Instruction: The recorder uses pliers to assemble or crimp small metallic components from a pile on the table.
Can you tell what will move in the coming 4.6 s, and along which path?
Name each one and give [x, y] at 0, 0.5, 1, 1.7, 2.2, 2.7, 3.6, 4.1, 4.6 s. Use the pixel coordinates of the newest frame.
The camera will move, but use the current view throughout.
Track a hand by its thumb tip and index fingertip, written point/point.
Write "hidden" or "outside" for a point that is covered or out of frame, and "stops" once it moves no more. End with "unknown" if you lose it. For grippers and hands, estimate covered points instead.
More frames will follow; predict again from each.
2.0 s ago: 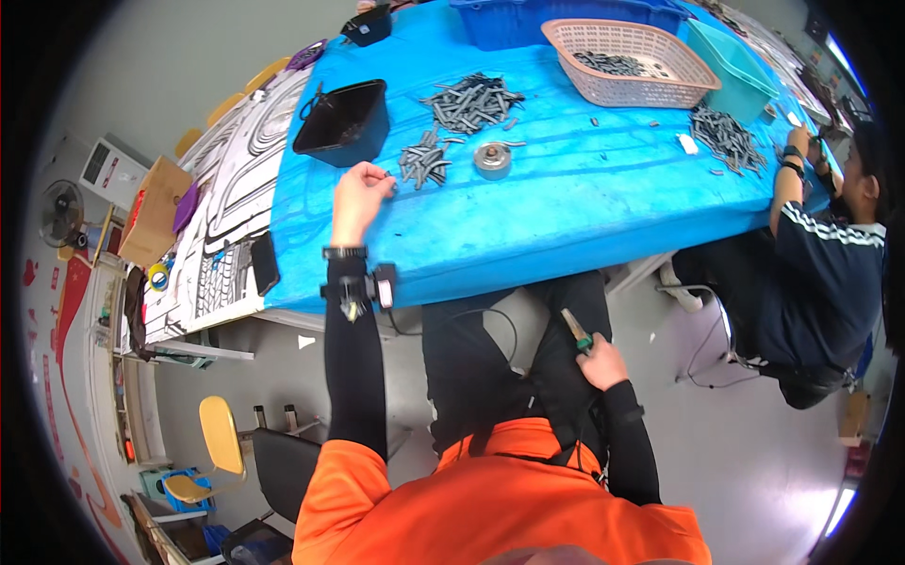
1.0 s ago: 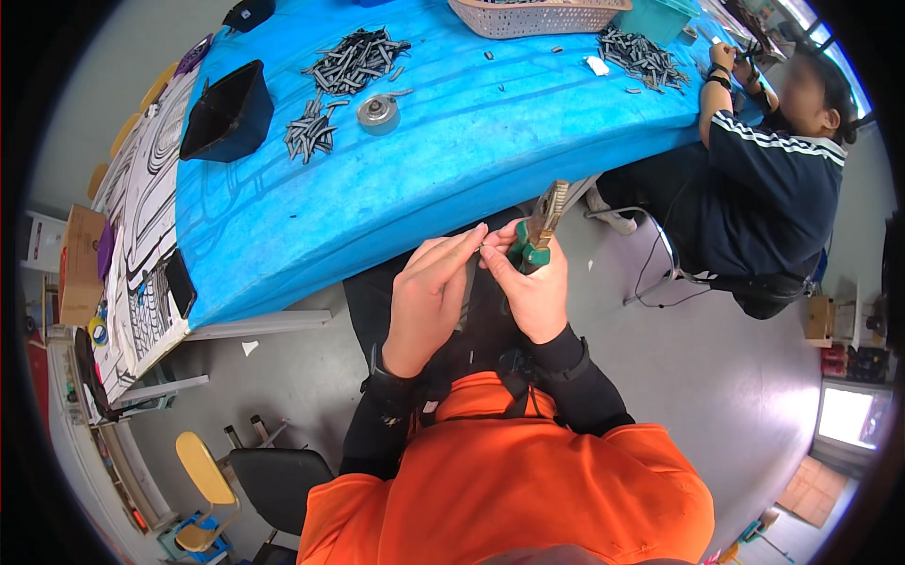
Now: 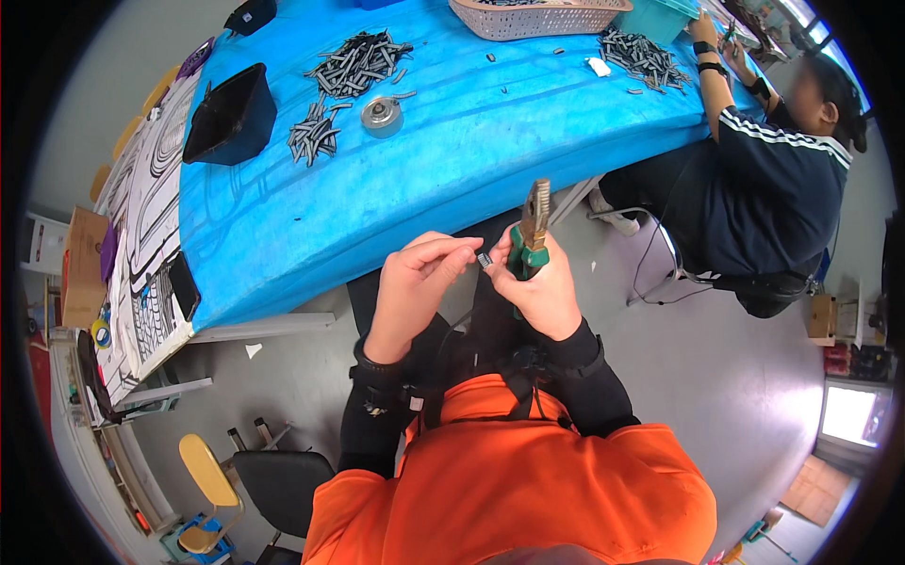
green-handled pliers: [530, 250] [535, 250] [540, 251] [550, 246] [533, 238] [529, 277] [522, 268] [479, 250] [489, 250]
small gray tube with spring: [484, 260] [482, 253] [488, 244] [489, 253] [448, 218] [369, 110] [368, 112] [451, 202] [463, 202]
left hand: [469, 255]/[477, 240] [473, 247]/[475, 243] [480, 242]/[479, 238] [476, 254]/[480, 252] [440, 224]/[443, 225] [361, 111]/[355, 116] [359, 115]/[355, 120] [438, 201]/[443, 202] [454, 202]/[456, 199]
right hand: [493, 267]/[505, 242] [488, 264]/[504, 238] [494, 249]/[512, 229] [502, 254]/[522, 232] [502, 248]/[507, 231] [523, 296]/[516, 275] [508, 281]/[509, 269] [461, 262]/[463, 256] [470, 258]/[478, 263]

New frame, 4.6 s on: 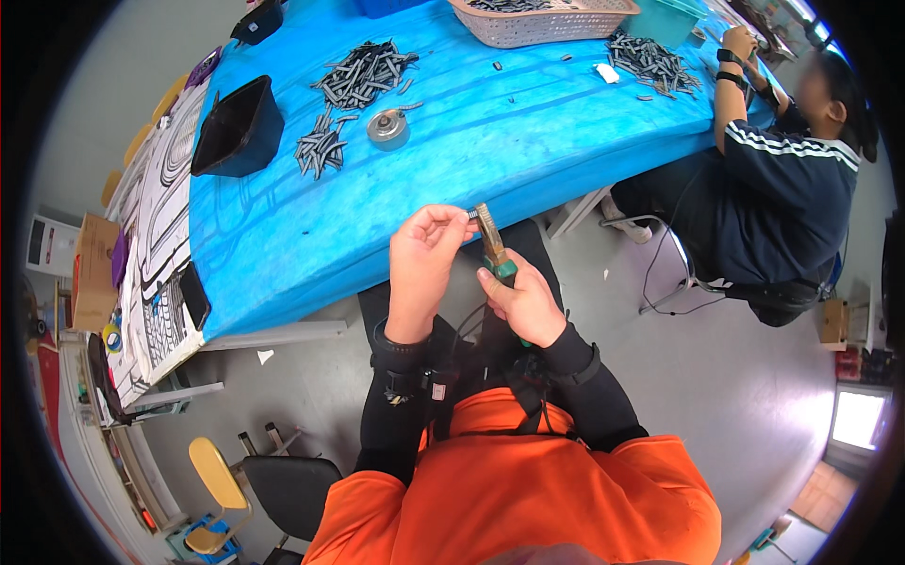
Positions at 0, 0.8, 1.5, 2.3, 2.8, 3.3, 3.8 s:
green-handled pliers: [499, 263] [590, 278] [582, 283] [657, 307] [566, 291] [571, 271] [546, 263]
small gray tube with spring: hidden hidden hidden hidden hidden [442, 248] [490, 274]
left hand: [464, 216]/[466, 212] [591, 66]/[567, 44] [341, 155]/[321, 161] [316, 172]/[310, 172] [290, 168]/[288, 157] [431, 254]/[436, 251] [481, 278]/[475, 260]
right hand: [480, 271]/[489, 276] [573, 278]/[572, 272] [569, 283]/[549, 270] [646, 322]/[637, 311] [559, 307]/[564, 289] [548, 277]/[550, 274] [504, 277]/[515, 254]

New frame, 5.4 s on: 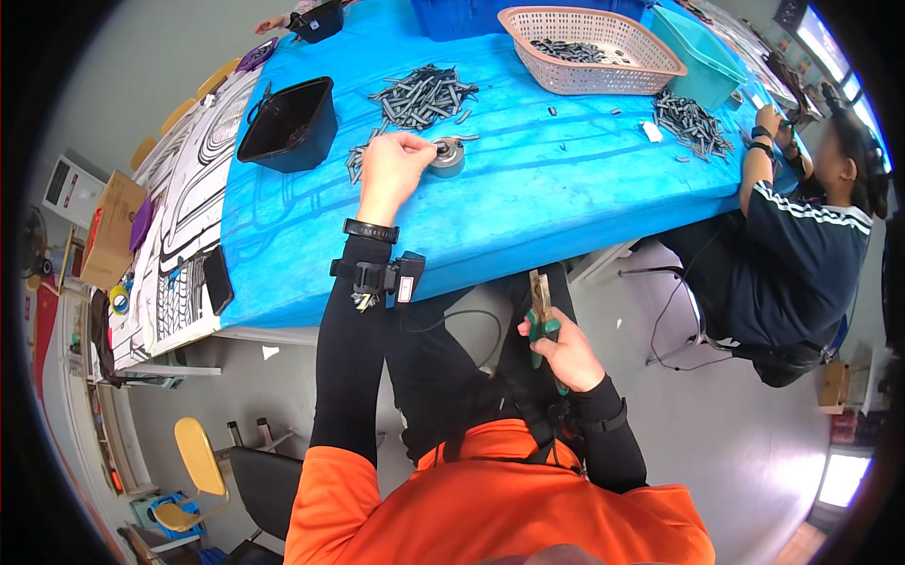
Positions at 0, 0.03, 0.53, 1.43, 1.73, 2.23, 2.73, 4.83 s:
green-handled pliers: [543, 322] [544, 322] [544, 315] [533, 304] [543, 298] [609, 320] [631, 316] [580, 336]
small gray tube with spring: [440, 147] [440, 147] [440, 141] [517, 255] [533, 249] [577, 189] hidden hidden
left hand: [431, 149]/[424, 148] [432, 149]/[425, 148] [430, 142]/[425, 142] [510, 258]/[512, 256] [525, 248]/[525, 247] [575, 196]/[570, 191] [674, 304]/[675, 250] [632, 354]/[652, 311]
right hand: [536, 341]/[529, 320] [537, 341]/[530, 320] [537, 333]/[530, 313] [513, 309]/[521, 310] [525, 305]/[526, 304] [594, 320]/[594, 312] [618, 312]/[622, 306] [565, 351]/[571, 322]

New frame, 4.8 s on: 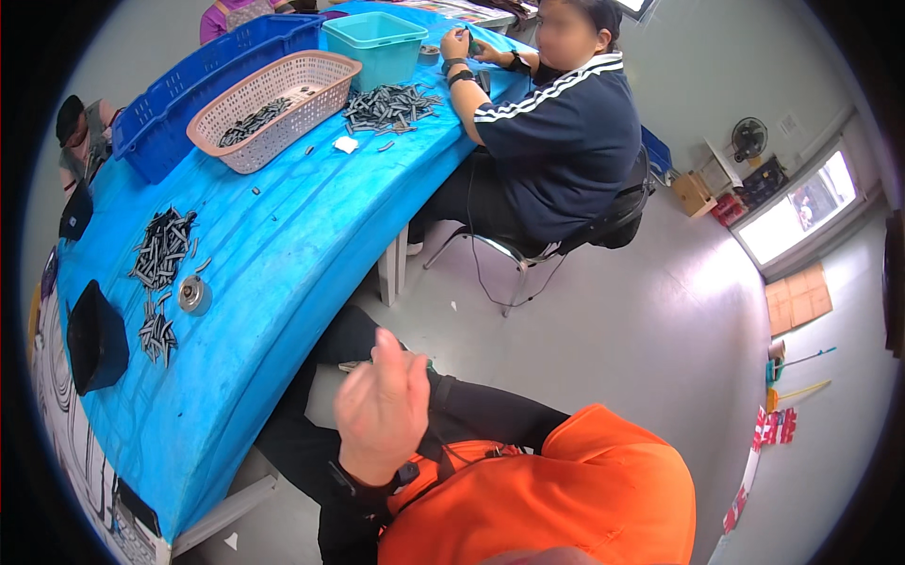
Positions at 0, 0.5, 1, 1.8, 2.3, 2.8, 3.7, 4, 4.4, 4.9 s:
green-handled pliers: [407, 359] [377, 357] [377, 370] [393, 352] [358, 346] [363, 334] [367, 337] [358, 345] [373, 359] [376, 356]
small gray tube with spring: hidden hidden hidden [184, 372] [320, 382] [327, 376] [328, 369] [259, 347] [189, 294] [189, 292]
left hand: [418, 359]/[385, 323] [346, 410]/[356, 400] [152, 351]/[144, 351] [183, 377]/[189, 375] [313, 387]/[300, 379] [333, 386]/[323, 369] [322, 379]/[322, 371] [251, 356]/[253, 355] [184, 297]/[182, 300] [182, 295]/[180, 298]
right hand: [405, 380]/[391, 354] [387, 365]/[394, 351] [382, 374]/[381, 360] [380, 367]/[388, 360] [332, 380]/[332, 350] [334, 368]/[336, 341] [336, 363]/[338, 337] [347, 365]/[339, 351] [371, 377]/[361, 365] [374, 375]/[362, 362]

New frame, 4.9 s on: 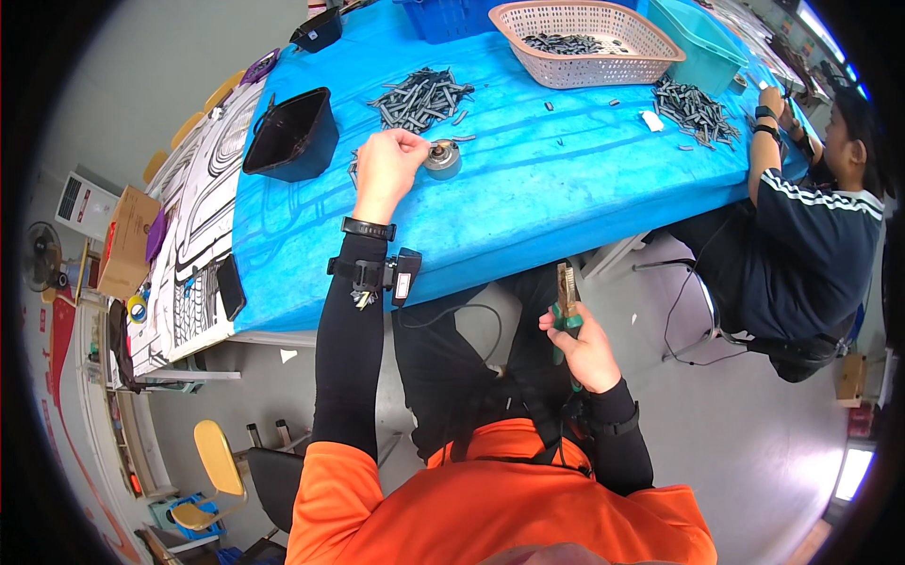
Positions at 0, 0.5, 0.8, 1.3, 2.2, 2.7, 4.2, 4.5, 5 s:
green-handled pliers: [568, 316] [553, 310] [540, 308] [545, 303] [630, 312] [597, 314] [562, 307] [566, 309] [576, 298]
small gray tube with spring: [434, 147] [491, 237] [519, 262] [527, 262] hidden hidden hidden hidden hidden
small gray tube with spring: hidden hidden hidden hidden hidden [377, 188] [522, 317] [527, 320] [535, 307]
left hand: [426, 146]/[420, 146] [482, 236]/[483, 240] [508, 263]/[510, 264] [519, 257]/[521, 256] [469, 212]/[452, 196] [377, 197]/[365, 185] [520, 320]/[509, 290] [525, 326]/[516, 291] [526, 310]/[529, 308]
right hand: [554, 331]/[553, 312] [538, 318]/[543, 306] [521, 312]/[531, 304] [526, 307]/[538, 310] [615, 309]/[613, 300] [581, 316]/[581, 306] [529, 320]/[541, 303] [536, 321]/[547, 303] [544, 308]/[551, 293]

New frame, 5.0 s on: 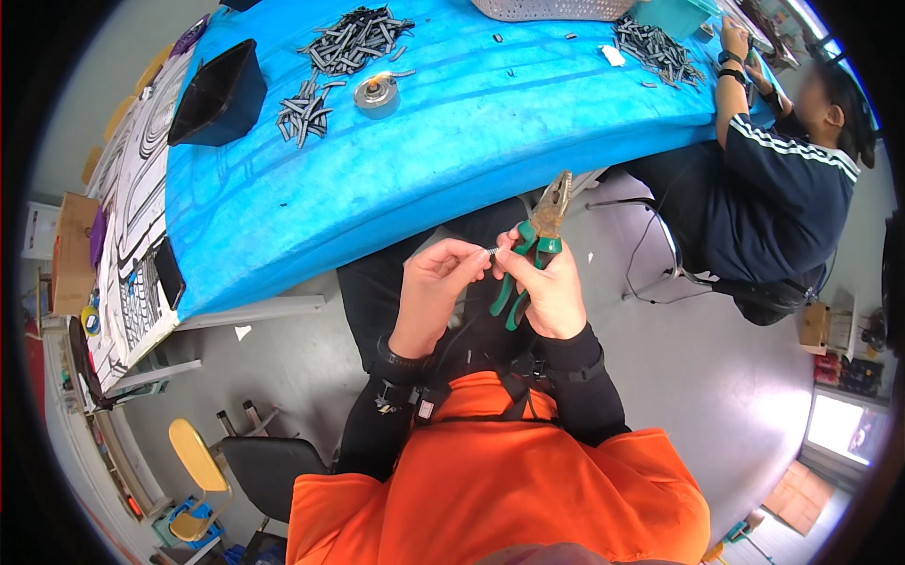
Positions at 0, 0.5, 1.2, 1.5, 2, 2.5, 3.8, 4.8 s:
green-handled pliers: [537, 242] [531, 274] [530, 271] [528, 273] [493, 268] [505, 259] [550, 275] [514, 255]
small gray tube with spring: [492, 253] [367, 107] [374, 93] [404, 146] [467, 226] [485, 214] hidden hidden
small gray tube with spring: hidden hidden hidden hidden hidden hidden [315, 134] [468, 267]
left hand: [483, 257]/[487, 254] [359, 110]/[354, 115] [364, 96]/[356, 100] [398, 150]/[395, 156] [459, 231]/[462, 227] [477, 218]/[480, 215] [312, 140]/[303, 136] [453, 269]/[460, 258]
right hand: [502, 254]/[510, 237] [519, 287]/[518, 275] [519, 285]/[517, 271] [512, 282]/[517, 269] [478, 279]/[489, 267] [484, 269]/[494, 265] [534, 276]/[535, 268] [487, 263]/[486, 258]

